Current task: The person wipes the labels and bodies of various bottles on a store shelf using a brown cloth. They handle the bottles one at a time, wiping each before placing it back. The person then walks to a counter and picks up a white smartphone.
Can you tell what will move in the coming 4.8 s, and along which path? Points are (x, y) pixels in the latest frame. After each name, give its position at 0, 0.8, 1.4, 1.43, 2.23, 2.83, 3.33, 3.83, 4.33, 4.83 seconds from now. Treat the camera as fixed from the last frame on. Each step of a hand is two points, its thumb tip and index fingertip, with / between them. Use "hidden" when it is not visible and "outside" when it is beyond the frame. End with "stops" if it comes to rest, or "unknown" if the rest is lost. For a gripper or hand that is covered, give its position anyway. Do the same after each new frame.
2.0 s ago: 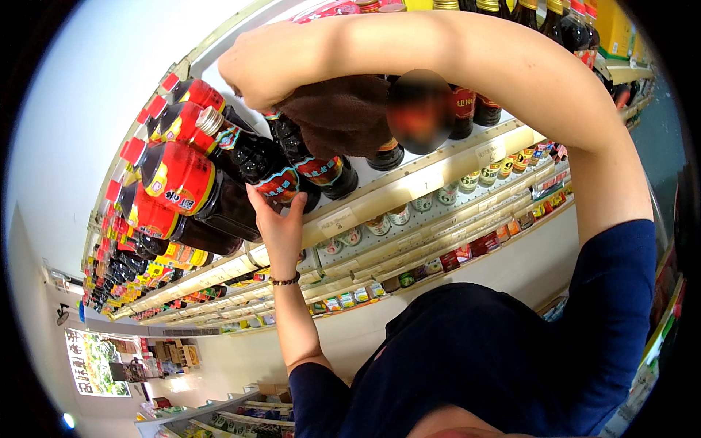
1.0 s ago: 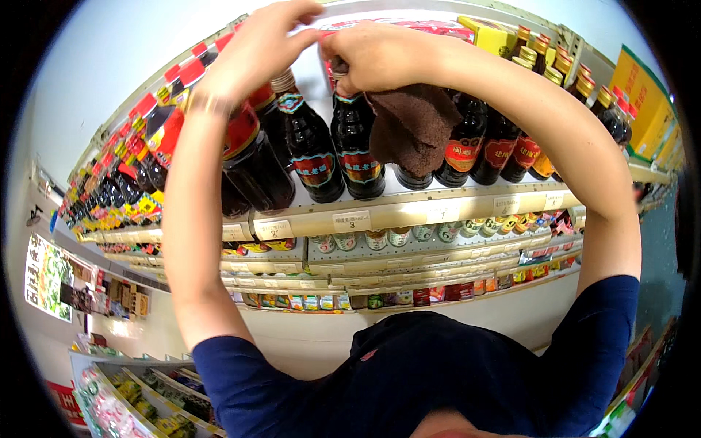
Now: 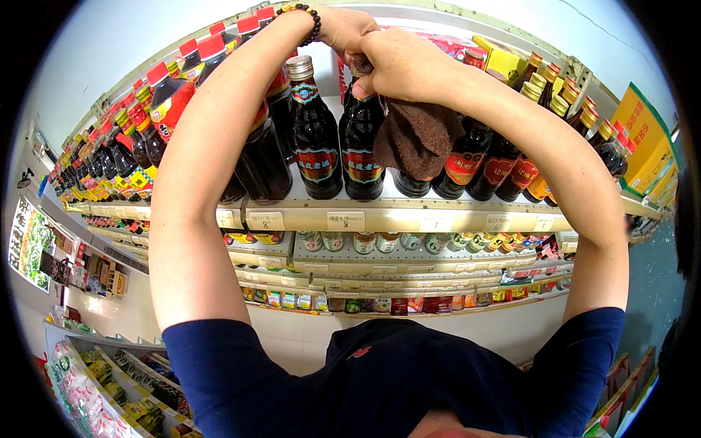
brown cloth: (417, 137) (415, 135) (418, 133) (424, 131) (515, 48) (414, 69) (418, 64) (418, 62) (422, 57) (416, 58)
dark glass bottle with silver cap and red-blue label: (314, 137) (314, 137) (314, 137) (314, 137) (313, 133) (294, 137) stops
dark glass bottle with silver cap and red-blue label: hidden hidden hidden hidden (460, 92) (374, 107) (368, 103) stops
left hand: (359, 74)/(377, 59) (357, 73)/(378, 58) (355, 6)/outside (350, 5)/outside (355, 199)/(283, 152) (356, 194)/(282, 155) stops
right hand: (356, 90)/(361, 65) (357, 87)/(359, 64) (363, 86)/(357, 41) (369, 83)/(365, 36) outside (365, 56)/(349, 50) (371, 61)/(343, 52) (365, 62)/(345, 52) stops

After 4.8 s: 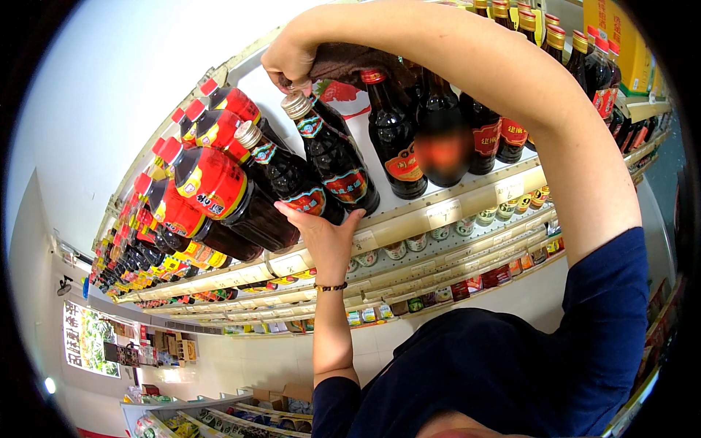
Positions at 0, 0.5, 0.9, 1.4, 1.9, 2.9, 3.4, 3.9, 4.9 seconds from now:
brown cloth: (356, 62) (363, 49) (363, 59) (371, 51) (368, 51) (483, 139) (551, 227) (509, 303) (385, 333)
dark glass bottle with silver cap and red-blue label: (291, 180) (296, 177) (295, 175) (315, 158) (316, 157) (297, 170) (280, 177) (291, 194) hidden
dark glass bottle with silver cap and red-blue label: (336, 124) (332, 120) (326, 120) (317, 121) (317, 121) (334, 118) (334, 118) hidden hidden
left hand: (358, 211)/(277, 205) (361, 211)/(278, 202) (360, 211)/(278, 202) (364, 209)/(283, 198) (364, 208)/(282, 200) (335, 210)/(275, 198) (338, 219)/(276, 207) (430, 338)/(419, 327) (380, 351)/(379, 344)
right hand: (310, 90)/(293, 92) (311, 76)/(286, 68) (298, 91)/(279, 84) (311, 84)/(308, 82) (315, 86)/(310, 83) unknown

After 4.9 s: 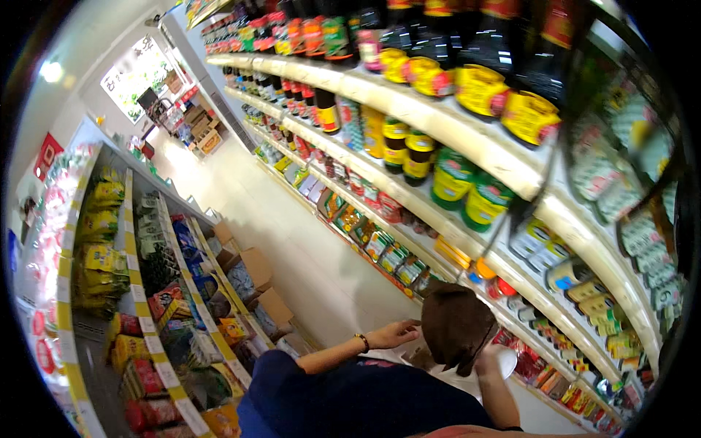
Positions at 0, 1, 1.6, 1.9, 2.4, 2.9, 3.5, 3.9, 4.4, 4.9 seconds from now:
brown cloth: (456, 325) (252, 184) (219, 138) (211, 118) (189, 115) (179, 108) (147, 142) (135, 168) (115, 207) (77, 243)
left hand: (416, 335)/(420, 325) (246, 226)/(246, 225) (211, 174)/(210, 175) (199, 138)/(198, 136) (197, 144)/(198, 146) (174, 132)/(174, 133) (151, 154)/(151, 157) (127, 181)/(126, 184) (109, 211)/(110, 214) (88, 257)/(89, 258)
right hand: (478, 317)/(462, 314) (249, 179)/(242, 184) (212, 142)/(212, 143) (208, 116)/(206, 120) (185, 114)/(186, 118) (176, 109)/(175, 112) (145, 146)/(145, 146) (132, 173)/(134, 173) (114, 212)/(115, 211) (77, 242)/(78, 244)

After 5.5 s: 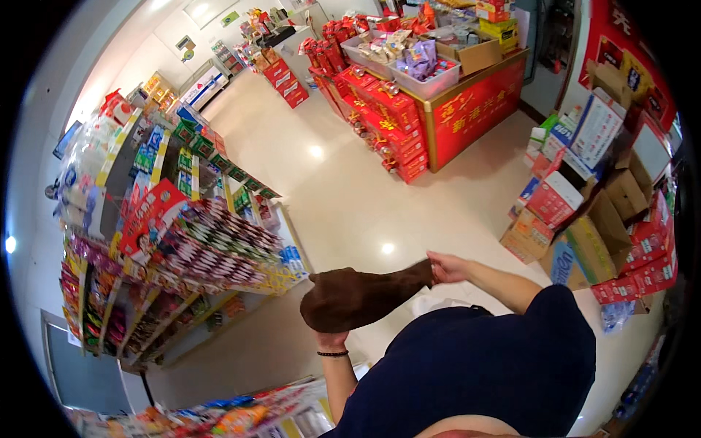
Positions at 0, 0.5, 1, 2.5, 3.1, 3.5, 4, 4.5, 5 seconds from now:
brown cloth: (356, 298) (286, 201) (268, 112) (275, 53) (314, 30) (337, 19) (363, 8) (379, 7) (391, 7)
left hand: (313, 305)/(327, 286) (247, 211)/(266, 203) (268, 114)/(270, 117) (270, 51)/(276, 51) (313, 27)/(316, 28) (337, 16)/(340, 18) (361, 6)/(365, 6) (378, 4)/(383, 6) (395, 2)/(396, 6)
right hand: (426, 252)/(416, 267) (292, 179)/(297, 182) (268, 118)/(267, 116) (281, 44)/(281, 45) (342, 32)/(340, 33) (385, 37)/(384, 43) (394, 37)/(387, 41) (389, 38)/(385, 43) (377, 36)/(379, 37)

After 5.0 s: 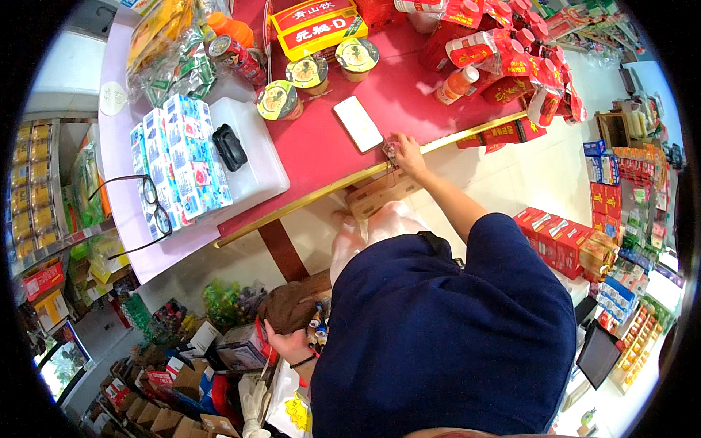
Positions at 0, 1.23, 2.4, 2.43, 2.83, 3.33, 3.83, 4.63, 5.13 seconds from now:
brown cloth: (289, 308) (325, 297) (329, 301) stops
left hand: (265, 317)/(272, 302) (323, 306)/(307, 297) (310, 315)/(311, 301) (311, 315)/(311, 301) (320, 303)/(312, 292) (306, 308)/(310, 293) (311, 308)/(312, 297) (324, 303)/(315, 293) (312, 308)/(316, 294)
right hand: (396, 146)/(393, 133) (389, 158)/(378, 154) (385, 114)/(378, 106) (387, 116)/(380, 107) (390, 130)/(382, 125) (380, 125)/(369, 116) (389, 146)/(380, 143) (366, 145)/(359, 129) (370, 153)/(373, 146)

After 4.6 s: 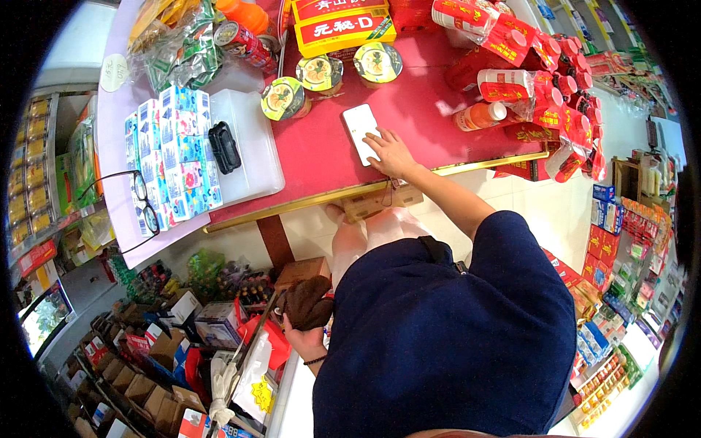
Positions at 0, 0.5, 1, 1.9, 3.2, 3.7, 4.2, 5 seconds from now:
right hand: (370, 158)/(366, 140) (373, 167)/(378, 159) (371, 161)/(367, 142) (385, 138)/(378, 127) (373, 132)/(366, 119) (371, 129)/(366, 115) (380, 159)/(392, 141) (360, 166)/(389, 139)

